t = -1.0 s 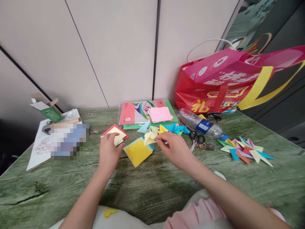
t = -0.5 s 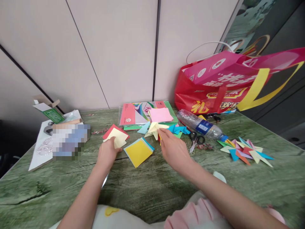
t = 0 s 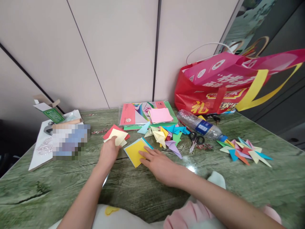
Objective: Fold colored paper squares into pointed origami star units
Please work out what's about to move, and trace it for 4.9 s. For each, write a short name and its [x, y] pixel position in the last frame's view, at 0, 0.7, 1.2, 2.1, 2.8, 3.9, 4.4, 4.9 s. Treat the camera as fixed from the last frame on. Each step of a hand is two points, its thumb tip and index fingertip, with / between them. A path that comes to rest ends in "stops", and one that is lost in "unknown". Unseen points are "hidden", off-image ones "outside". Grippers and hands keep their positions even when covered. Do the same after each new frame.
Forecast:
pale yellow paper square: [117, 137] [136, 139] [144, 152] [143, 147] [144, 148] stops
left hand: [119, 146]/[117, 137] [131, 138]/[133, 141] [144, 150]/[143, 143] [139, 141]/[140, 136] [144, 149]/[142, 141] stops
right hand: [155, 169]/[140, 162] [149, 141]/[152, 131] [149, 145]/[149, 141] [149, 139]/[151, 144] [148, 144]/[149, 133] [148, 144]/[150, 135] [151, 140]/[151, 139] [151, 140]/[152, 138]

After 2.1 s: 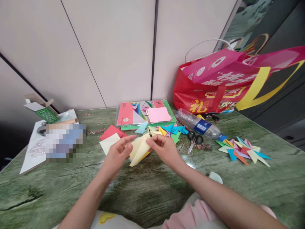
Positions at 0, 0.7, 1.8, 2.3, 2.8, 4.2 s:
left hand: [135, 143]/[137, 137] [141, 151]/[140, 142] [139, 150]/[140, 143] stops
right hand: [147, 140]/[148, 146] [145, 146]/[146, 134] [145, 146]/[147, 136] [148, 141]/[148, 140] [148, 141]/[149, 140] [150, 138]/[150, 138]

